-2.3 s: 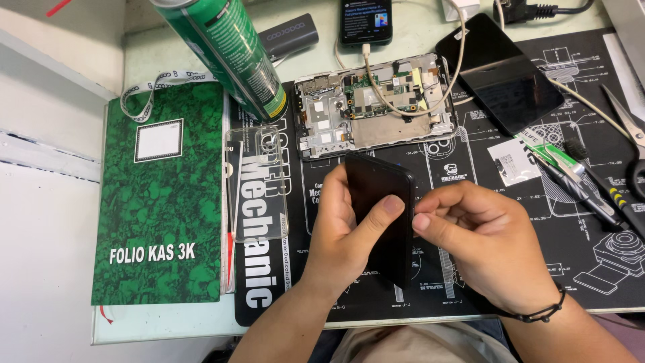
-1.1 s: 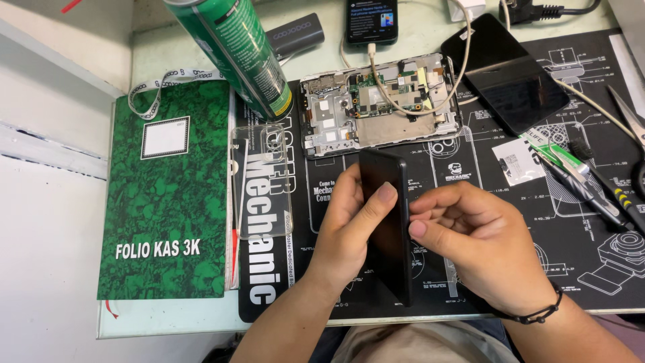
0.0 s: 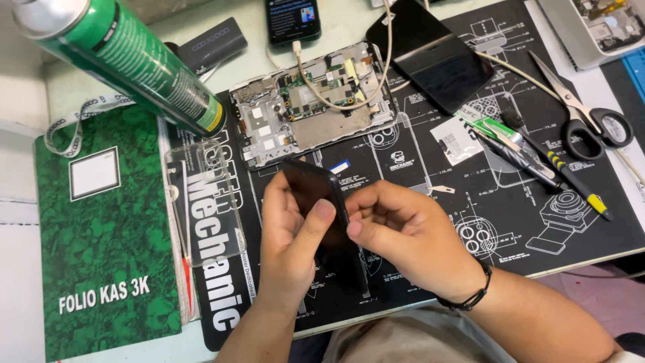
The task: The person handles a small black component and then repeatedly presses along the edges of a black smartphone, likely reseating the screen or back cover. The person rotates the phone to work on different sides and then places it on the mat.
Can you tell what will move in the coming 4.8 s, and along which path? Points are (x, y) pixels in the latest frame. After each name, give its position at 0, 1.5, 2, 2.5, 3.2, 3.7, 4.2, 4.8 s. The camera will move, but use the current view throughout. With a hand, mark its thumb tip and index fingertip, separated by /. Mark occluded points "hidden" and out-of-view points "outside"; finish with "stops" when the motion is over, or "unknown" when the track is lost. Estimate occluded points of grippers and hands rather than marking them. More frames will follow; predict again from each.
black smartphone: (328, 222) (308, 200) (309, 201) (310, 200) (324, 221) (332, 227) stops
left hand: (325, 207)/(311, 168) (324, 215)/(282, 168) (324, 211)/(284, 166) (324, 213)/(286, 165) (327, 210)/(295, 165) (331, 205)/(317, 166) (332, 204)/(325, 170) (328, 204)/(320, 167)
right hand: (355, 229)/(346, 216) (356, 222)/(359, 224) (356, 224)/(351, 219) (355, 223)/(354, 217) (361, 220)/(362, 213) (359, 222)/(363, 219) (359, 221)/(365, 218) (356, 223)/(359, 227)

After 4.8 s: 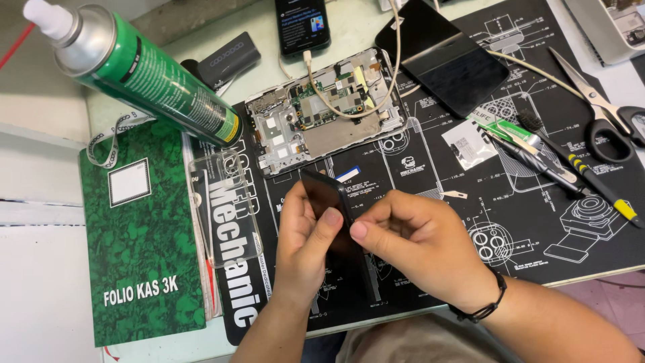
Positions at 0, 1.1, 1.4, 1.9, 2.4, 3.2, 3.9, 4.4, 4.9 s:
black smartphone: (341, 234) (335, 233) (334, 234) (331, 232) (326, 231) (325, 225) (319, 232) stops
left hand: (333, 213)/(327, 177) (342, 223)/(323, 176) (341, 227)/(319, 174) (338, 221)/(320, 173) (345, 249)/(311, 167) (347, 247)/(281, 158) (324, 222)/(277, 156) (330, 231)/(279, 151) (329, 231)/(281, 150)
right hand: (361, 232)/(365, 235) (368, 238)/(373, 241) (369, 240)/(375, 242) (365, 239)/(369, 236) (357, 255)/(350, 237) (338, 283)/(342, 250) (349, 286)/(333, 231) (463, 207)/(458, 191) (463, 207)/(458, 200)

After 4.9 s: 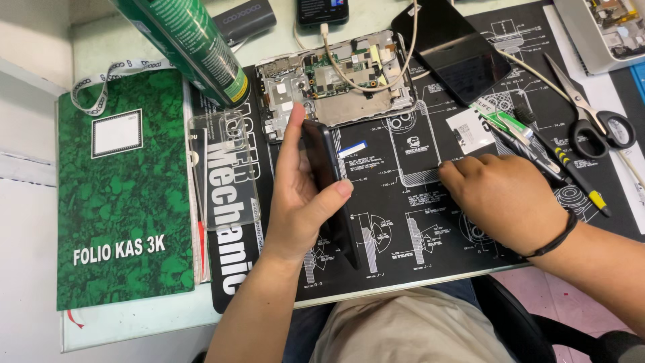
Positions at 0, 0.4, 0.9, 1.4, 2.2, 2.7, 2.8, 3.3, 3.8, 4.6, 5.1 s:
black smartphone: (330, 190) (336, 190) (348, 185) (350, 188) (356, 195) (359, 202) (358, 203) (360, 203) (358, 203) stops
small silver SIM ejector pin: (447, 167) (440, 162) (390, 188) (388, 192) (385, 198) (392, 194) (388, 194) (381, 196) (395, 193) (416, 178) (388, 190)
left hand: (345, 187)/(300, 107) (358, 196)/(303, 108) (376, 203)/(309, 110) (378, 205)/(313, 114) (379, 213)/(325, 119) (381, 221)/(335, 122) (382, 221)/(337, 122) (381, 222)/(340, 124) (380, 219)/(336, 122) (376, 221)/(333, 122) (378, 215)/(334, 124)
right hand: (462, 187)/(458, 180) (448, 172)/(441, 155) (407, 194)/(397, 181) (404, 198)/(387, 175) (405, 203)/(390, 191) (412, 193)/(404, 177) (404, 198)/(398, 180) (403, 204)/(394, 187) (415, 197)/(409, 180) (435, 181)/(428, 162) (404, 195)/(406, 179)

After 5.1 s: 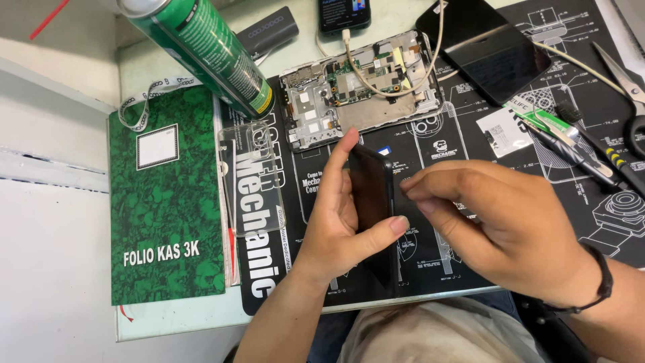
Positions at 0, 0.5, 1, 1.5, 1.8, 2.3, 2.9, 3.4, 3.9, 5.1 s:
black smartphone: (375, 213) (377, 214) (381, 214) (384, 217) (387, 220) (383, 219) (384, 219) (375, 205) (372, 198) (376, 202)
small silver SIM ejector pin: (409, 200) (403, 203) (410, 205) (416, 207) (420, 211) (416, 213) (415, 220) hidden hidden hidden
left hand: (399, 225)/(354, 132) (404, 230)/(357, 132) (408, 234)/(365, 135) (411, 242)/(370, 137) (413, 248)/(373, 145) (409, 248)/(368, 143) (409, 249)/(366, 145) (412, 231)/(349, 134) (407, 221)/(342, 135) (405, 216)/(343, 143)
right hand: (425, 206)/(428, 189) (419, 200)/(427, 195) (429, 211)/(428, 197) (439, 208)/(433, 197) (438, 209)/(432, 207) (439, 211)/(431, 203) (434, 210)/(429, 213) (470, 190)/(471, 174) (407, 208)/(419, 178) (423, 196)/(447, 173)

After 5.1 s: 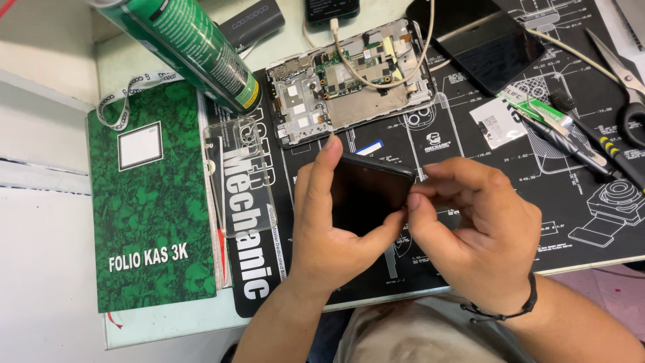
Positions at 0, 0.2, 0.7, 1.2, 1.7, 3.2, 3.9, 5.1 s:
right hand: (416, 192)/(440, 167) (417, 192)/(442, 164) (409, 200)/(442, 161) (414, 207)/(437, 158) (416, 208)/(442, 164) (409, 212)/(447, 151) (412, 209)/(439, 149) (417, 205)/(434, 155)

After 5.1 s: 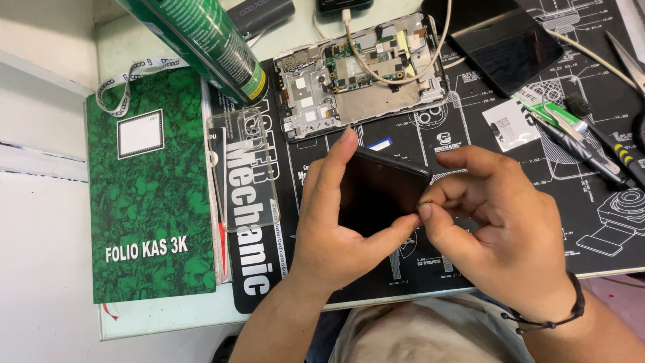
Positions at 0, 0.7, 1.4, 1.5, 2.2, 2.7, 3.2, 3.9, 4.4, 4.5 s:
black smartphone: (381, 198) (374, 206) (374, 225) (373, 227) (324, 202) (242, 232) (236, 260) (453, 218) (438, 225) (437, 228)
small black SIM tray: (426, 204) (454, 225) (457, 219) (457, 216) hidden hidden (427, 198) hidden hidden hidden
left hand: (409, 221)/(347, 142) (414, 244)/(340, 132) (401, 258)/(346, 128) (402, 260)/(346, 128) (344, 202)/(268, 120) (242, 227)/(167, 155) (229, 258)/(151, 222) (306, 329)/(270, 285) (266, 273)/(226, 256) (270, 265)/(235, 249)
right hand: (428, 208)/(449, 157) (466, 225)/(485, 179) (468, 222)/(487, 178) (468, 220)/(486, 180) (476, 166)/(479, 155) (467, 144)/(472, 135) (450, 200)/(448, 182) (481, 226)/(467, 209) (463, 226)/(451, 206) (460, 229)/(445, 208)

